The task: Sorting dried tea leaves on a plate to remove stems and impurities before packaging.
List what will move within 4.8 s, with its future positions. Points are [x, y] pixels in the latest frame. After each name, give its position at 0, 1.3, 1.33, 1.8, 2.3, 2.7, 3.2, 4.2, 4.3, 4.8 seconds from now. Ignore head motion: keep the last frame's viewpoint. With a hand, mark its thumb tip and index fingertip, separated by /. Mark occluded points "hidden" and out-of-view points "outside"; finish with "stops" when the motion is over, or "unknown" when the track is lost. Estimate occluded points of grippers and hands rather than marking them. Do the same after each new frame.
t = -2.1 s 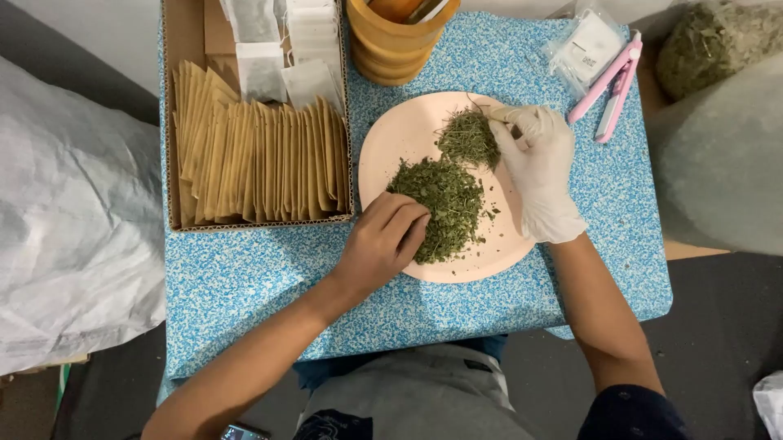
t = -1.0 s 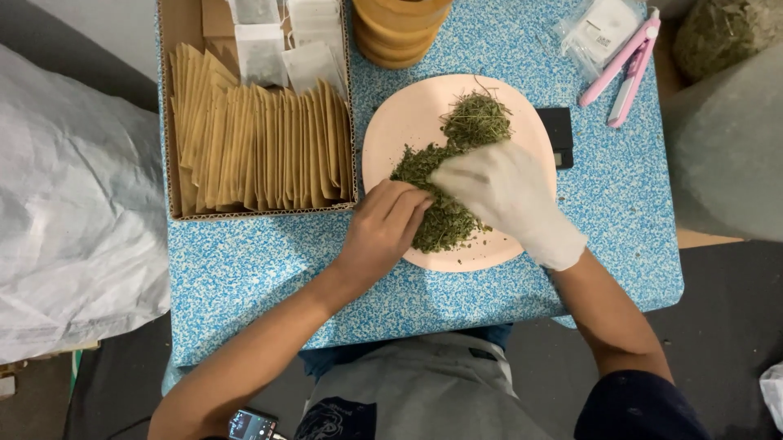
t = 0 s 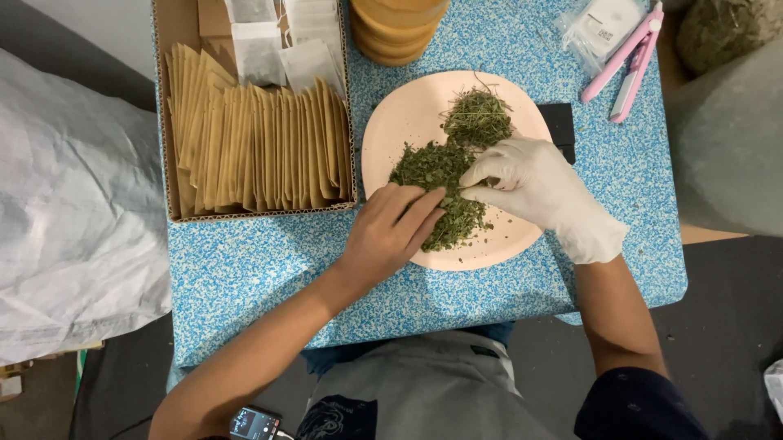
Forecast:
thin dried tea stem: hidden hidden hidden hidden hidden [439, 184] [491, 95] hidden hidden hidden
left hand: [440, 209]/[447, 193] [467, 268]/[431, 254] [467, 267]/[431, 254] [447, 242]/[429, 248] [443, 238]/[431, 247] [425, 207]/[417, 215] [431, 203]/[434, 192] [439, 178]/[462, 171] [435, 191]/[454, 182] [437, 199]/[451, 192]
right hand: [461, 194]/[465, 184] [491, 107]/[500, 94] [491, 107]/[502, 90] [483, 130]/[483, 115] [471, 156]/[464, 136] [454, 182]/[451, 175] [497, 104]/[502, 100] [478, 205]/[472, 176] [476, 205]/[478, 180] [472, 197]/[475, 191]

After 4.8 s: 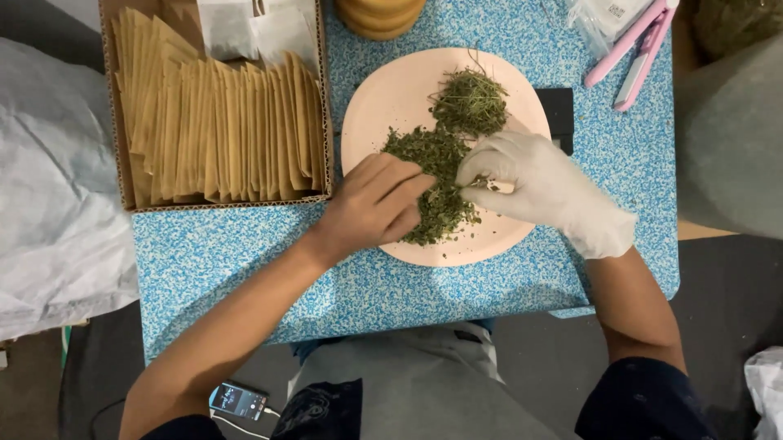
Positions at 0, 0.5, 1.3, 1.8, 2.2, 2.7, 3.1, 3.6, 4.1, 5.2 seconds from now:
dried tea sprig: [460, 186] [446, 192] [433, 175] [438, 170] [438, 176] [437, 179] [434, 181] [432, 180] [438, 184] [431, 180]
left hand: [418, 194]/[433, 186] [439, 194]/[442, 196] [425, 176]/[426, 175] [427, 175]/[425, 178] [431, 180]/[431, 180] [431, 178]/[438, 177] [434, 182]/[441, 181] [433, 180]/[442, 170] [430, 184]/[441, 184] [427, 181]/[432, 183]
right hand: [458, 190]/[462, 184] [443, 195]/[452, 191] [447, 181]/[443, 176] [450, 176]/[453, 168] [448, 177]/[447, 171] [440, 180]/[443, 171] [431, 184]/[432, 167] [436, 186]/[441, 179] [442, 188]/[442, 181] [441, 178]/[439, 167]

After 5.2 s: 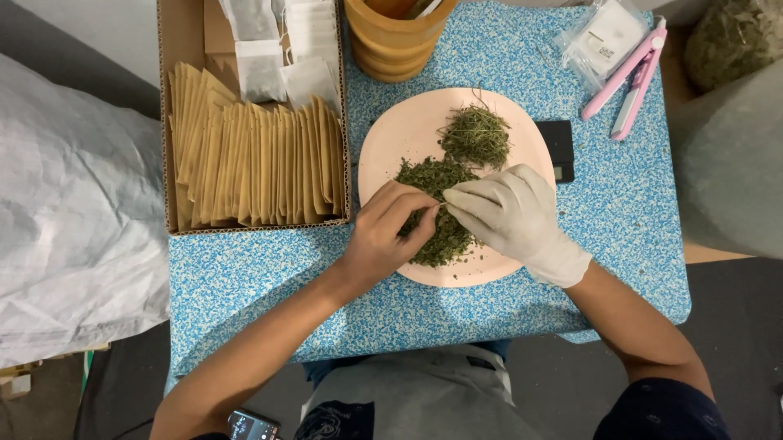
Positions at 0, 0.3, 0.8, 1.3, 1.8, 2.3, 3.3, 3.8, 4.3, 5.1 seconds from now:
thin dried tea stem: hidden hidden hidden hidden hidden hidden [449, 190] [445, 208] [440, 195] [439, 195]
left hand: [437, 205]/[441, 206] [440, 203]/[447, 187] [444, 212]/[447, 186] [438, 216]/[443, 206] [426, 214]/[437, 190] [427, 204]/[437, 188] [427, 194]/[436, 182] [449, 221]/[448, 220] [432, 203]/[436, 199] [435, 206]/[433, 204]
right hand: [450, 203]/[447, 192] [450, 202]/[449, 192] [465, 176]/[465, 167] [488, 148]/[485, 141] [461, 208]/[449, 189] [456, 193]/[456, 183] [453, 196]/[451, 183] [448, 211]/[447, 196] [453, 200]/[446, 183] [448, 199]/[444, 191]

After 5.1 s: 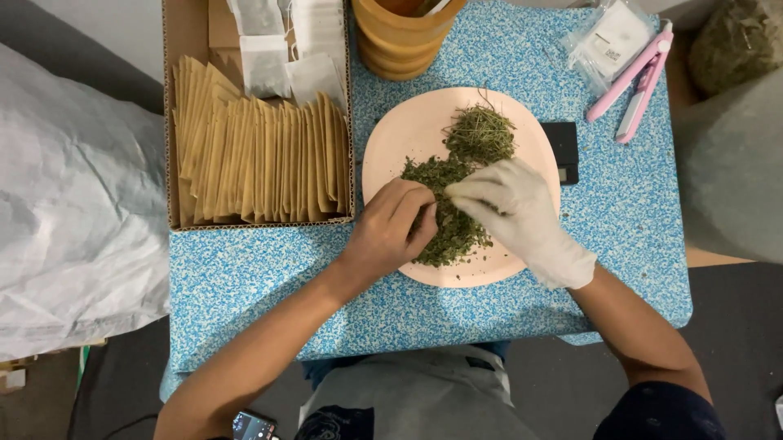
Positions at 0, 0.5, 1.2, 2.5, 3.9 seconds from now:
thin dried tea stem: [444, 196] [493, 109] hidden hidden hidden
left hand: [441, 206]/[438, 204] [441, 200]/[442, 201] [447, 217]/[452, 207] [418, 228]/[443, 216] [444, 224]/[454, 220]
right hand: [453, 199]/[449, 192] [500, 124]/[503, 116] [498, 145]/[489, 118] [446, 229]/[443, 216] [456, 226]/[457, 215]

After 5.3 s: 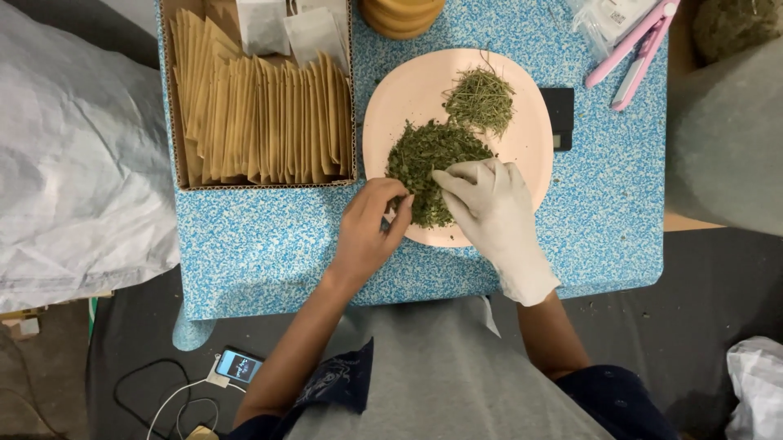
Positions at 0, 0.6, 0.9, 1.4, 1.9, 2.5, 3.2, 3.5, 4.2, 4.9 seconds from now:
small dried tea sprig: hidden hidden [425, 177] [427, 199] [427, 201] [422, 202] [425, 185] [482, 75] hidden hidden
left hand: [411, 195]/[411, 192] [402, 198]/[405, 196] [407, 191]/[411, 188] [422, 200]/[425, 196] [421, 199]/[425, 197] [417, 197]/[421, 197] [417, 196]/[415, 189] [419, 204]/[422, 189] [427, 200]/[424, 190] [418, 194]/[422, 184]
right hand: [446, 187]/[440, 185] [416, 165]/[418, 160] [428, 179]/[427, 175] [426, 199]/[431, 190] [426, 203]/[430, 194] [418, 211]/[421, 200] [431, 187]/[422, 182] [487, 75]/[484, 68] [469, 201]/[471, 188] [443, 198]/[449, 189]

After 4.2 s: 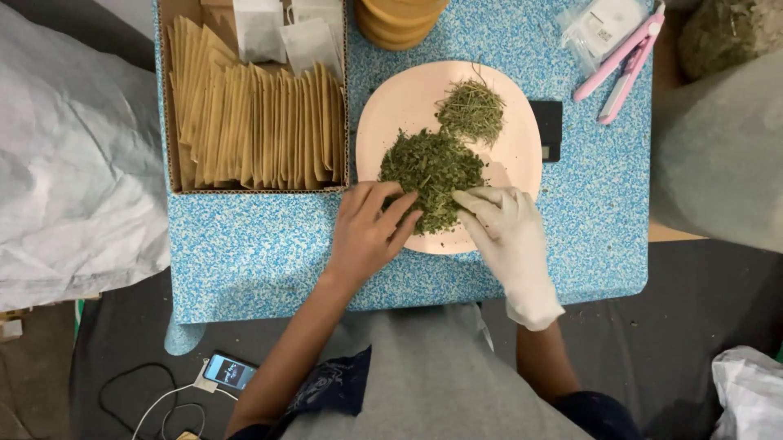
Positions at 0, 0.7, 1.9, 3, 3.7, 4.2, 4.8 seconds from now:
left hand: [418, 208]/[415, 198] [409, 202]/[414, 192] [418, 209]/[422, 196] [399, 197]/[399, 185] [404, 202]/[405, 197] [409, 205]/[405, 182] [407, 204]/[404, 183]
right hand: [459, 210]/[462, 197] [434, 207]/[440, 198] [495, 96]/[504, 90] [413, 184]/[418, 179] [428, 200]/[429, 193] [501, 88]/[496, 89] [437, 147]/[439, 141]

